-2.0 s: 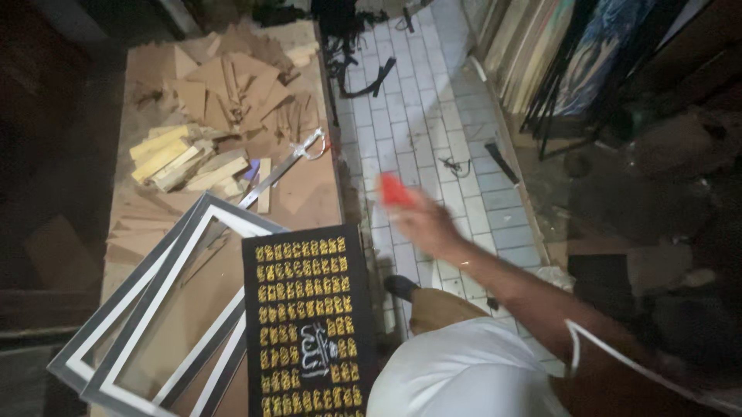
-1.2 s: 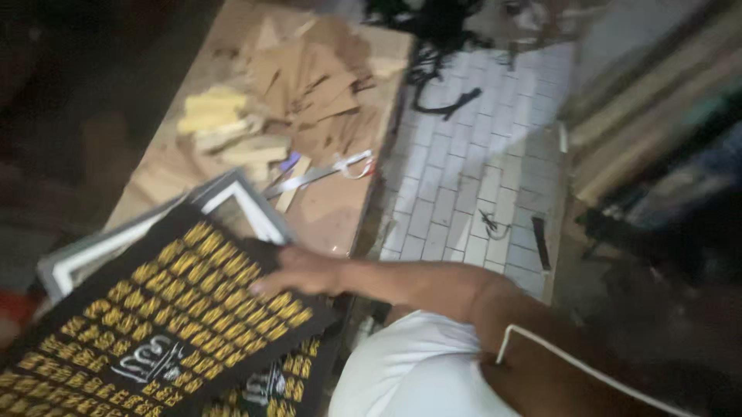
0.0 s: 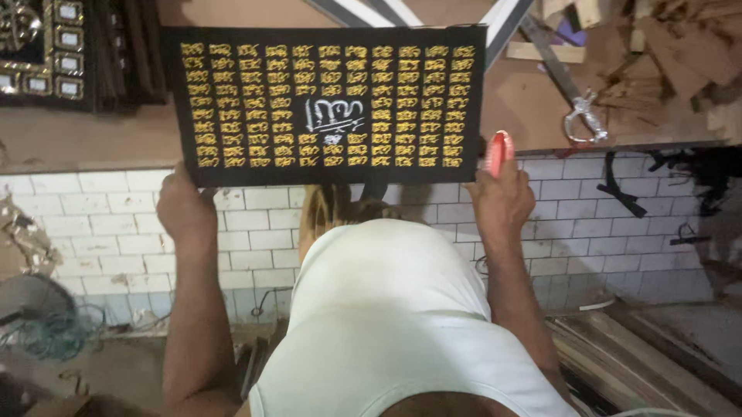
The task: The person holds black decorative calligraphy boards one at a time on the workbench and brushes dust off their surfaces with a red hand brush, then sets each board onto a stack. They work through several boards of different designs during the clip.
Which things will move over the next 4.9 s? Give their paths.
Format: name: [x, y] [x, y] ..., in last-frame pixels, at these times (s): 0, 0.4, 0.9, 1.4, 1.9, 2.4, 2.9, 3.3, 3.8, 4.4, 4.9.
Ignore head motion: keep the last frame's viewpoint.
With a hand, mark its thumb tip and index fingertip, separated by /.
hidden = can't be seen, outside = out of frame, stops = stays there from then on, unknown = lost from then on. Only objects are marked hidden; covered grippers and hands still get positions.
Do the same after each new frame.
red hand brush: [499, 154] [493, 160] [228, 144] [476, 171] [222, 177] [338, 115] [472, 95] [254, 76] [482, 8] [240, 182] [195, 146]
black board with gold calligraphy grid: [329, 107] [330, 109] [324, 110] [332, 118] [339, 115] [344, 115] [338, 109] [340, 108] [342, 114] [331, 106] [336, 107]
left hand: [212, 188]/[187, 167] [221, 192]/[188, 166] [177, 127]/[192, 117] [187, 130]/[215, 125] [189, 129]/[225, 135] [193, 126]/[221, 131] [189, 124]/[219, 124] [191, 125]/[219, 122] [169, 138]/[194, 131] [189, 183]/[211, 170] [192, 183]/[216, 173]
right hand: [468, 189]/[482, 176] [464, 191]/[478, 177] [247, 178]/[231, 138] [457, 183]/[486, 165] [253, 200]/[245, 180] [330, 141]/[334, 127] [441, 100]/[458, 86] [279, 111]/[267, 74] [462, 27]/outside [253, 162]/[239, 150] [220, 144]/[206, 135]

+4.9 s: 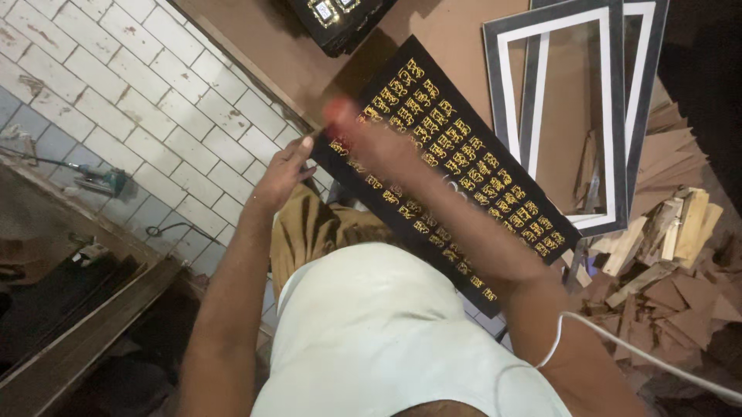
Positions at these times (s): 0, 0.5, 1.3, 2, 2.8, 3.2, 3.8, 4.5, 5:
red hand brush: [342, 119] [389, 70] [366, 178] [414, 138] [498, 190] [610, 326] [511, 391] [538, 253] [567, 282]
black board with gold calligraphy grid: [446, 180] [444, 183] [453, 183] [466, 193] [469, 191] [473, 197] [482, 199] stops
black calligraphy board with two medallions: outside outside outside outside outside outside outside outside [642, 123]
left hand: [307, 139]/[315, 138] [307, 136]/[314, 134] [327, 123]/[325, 120] [362, 121]/[370, 80] [372, 124]/[385, 87] [375, 121]/[390, 81] outside [545, 59]/[574, 45] [479, 185]/[518, 141]
right hand: [364, 138]/[358, 120] [386, 100]/[390, 68] [368, 215]/[373, 185] [402, 169]/[414, 144] [494, 213]/[510, 194] [584, 311]/[590, 309] [482, 381]/outside [498, 253]/[511, 243] [553, 225]/[537, 223]

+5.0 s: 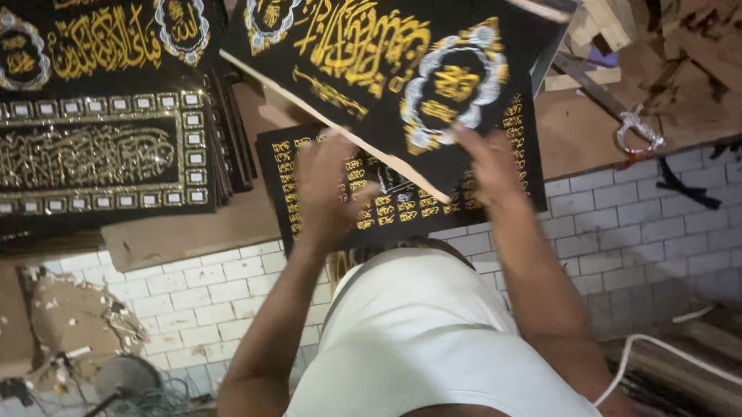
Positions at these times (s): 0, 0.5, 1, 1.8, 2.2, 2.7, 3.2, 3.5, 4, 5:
red hand brush: [535, 142] [594, 124] [558, 180] [460, 170] [364, 200] [330, 231] [359, 177] [475, 127] [383, 133] [303, 162]
black calligraphy board with two medallions: [365, 56] [420, 160] [408, 172] [396, 173] [395, 173] [394, 174] [401, 172] [399, 173] [402, 172] [391, 172]
left hand: [365, 184]/[342, 143] [291, 228]/[248, 222] [307, 258]/[288, 240] [282, 216]/[289, 203] [280, 210]/[300, 202] [283, 210]/[301, 204] [284, 208]/[298, 203] [285, 209]/[303, 207] [287, 210]/[304, 206] [286, 205]/[308, 201]
right hand: [463, 129]/[459, 135] [569, 150]/[578, 151] [536, 224]/[551, 204] [454, 199]/[467, 157] [378, 218]/[371, 199] [349, 242]/[334, 220] [378, 195]/[377, 178] [452, 154]/[459, 134] [386, 166]/[394, 159] [319, 192]/[294, 176]

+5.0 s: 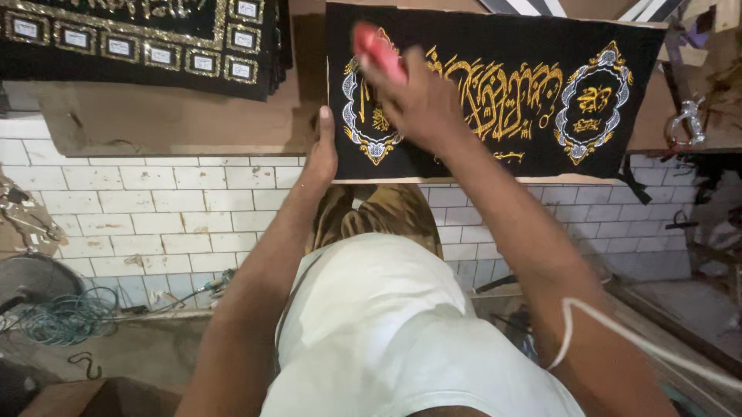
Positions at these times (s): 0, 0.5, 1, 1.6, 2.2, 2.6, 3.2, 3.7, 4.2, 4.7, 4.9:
red hand brush: [379, 53] [369, 141] [653, 195] [404, 95] [711, 134] [642, 146] [718, 129] [676, 185] [624, 218] [628, 99] [597, 40]
black calligraphy board with two medallions: [487, 98] [480, 103] [457, 101] [456, 96] [471, 96] [474, 97] [505, 96] [511, 102] stops
left hand: [323, 108]/[337, 111] [320, 108]/[349, 131] [311, 109]/[309, 101] [315, 104]/[320, 103] [351, 159]/[302, 110] [354, 181]/[328, 124] [411, 99]/[370, 33] outside outside outside [615, 36]/[651, 8]
right hand: [383, 102]/[363, 71] [370, 186]/[347, 161] [605, 196]/[628, 187] [414, 129]/[409, 102] [623, 160]/[732, 121] [602, 187]/[651, 134] [659, 156]/[726, 117] [637, 208]/[680, 182] [587, 231]/[636, 215] [607, 140]/[636, 103] [609, 66]/[587, 44]

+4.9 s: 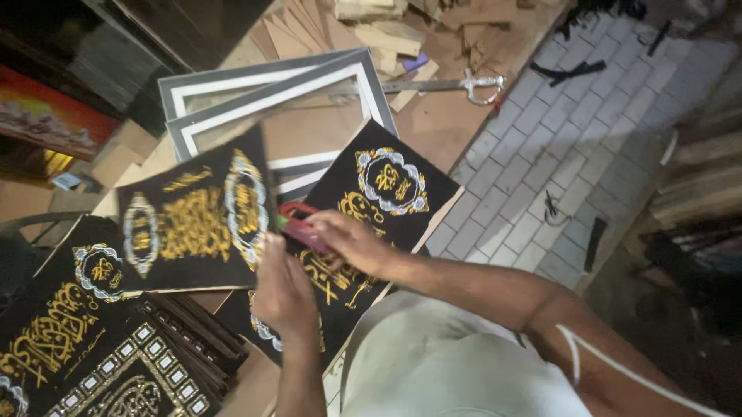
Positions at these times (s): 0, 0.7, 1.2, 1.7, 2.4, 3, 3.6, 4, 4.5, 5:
red hand brush: [305, 227] [404, 176] [461, 147] [497, 201] [457, 197] [420, 194] [364, 236] [316, 327] [298, 313] [339, 186]
black calligraphy board with two medallions: [195, 220] [317, 179] [332, 233] [344, 220] [341, 244] [328, 262] [319, 274] [323, 266] [329, 265] [330, 263]
left hand: [285, 250]/[278, 237] [227, 392]/[198, 402] [300, 380]/[274, 398] [332, 371]/[284, 368] [333, 368]/[307, 386] [274, 365]/[277, 353] [273, 347]/[290, 333] [278, 346]/[303, 333] [280, 345]/[304, 335] [281, 344]/[298, 332]
right hand: [320, 230]/[308, 226] [439, 125]/[422, 144] [467, 120]/[476, 132] [461, 198]/[452, 169] [459, 203]/[464, 190] [429, 203]/[423, 169] [370, 250]/[360, 217] [336, 319]/[324, 308] [321, 314]/[314, 302] [326, 197]/[335, 175]

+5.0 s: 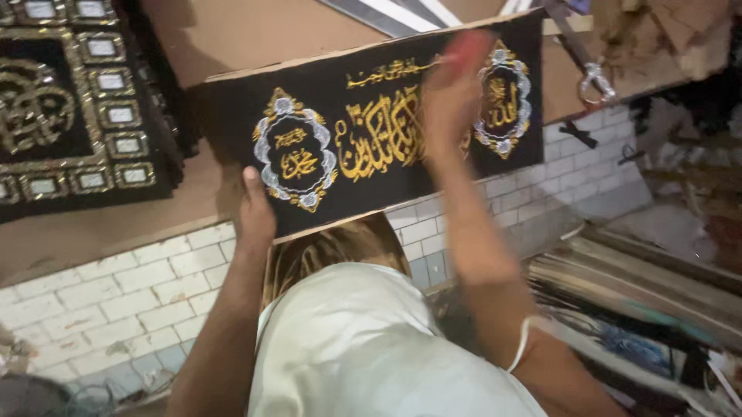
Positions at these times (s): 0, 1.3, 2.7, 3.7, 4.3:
red hand brush: [466, 52] [283, 229] [554, 15] [606, 118] [547, 128]
black calligraphy board with two medallions: [388, 127] [399, 116] [378, 121] [405, 115] [405, 115]
left hand: [249, 172]/[260, 170] [233, 171]/[245, 162] [242, 168]/[248, 162] outside outside
right hand: [441, 52]/[472, 35] [295, 236]/[262, 221] [532, 20]/[545, 8] [627, 125]/[619, 116] [551, 138]/[580, 114]

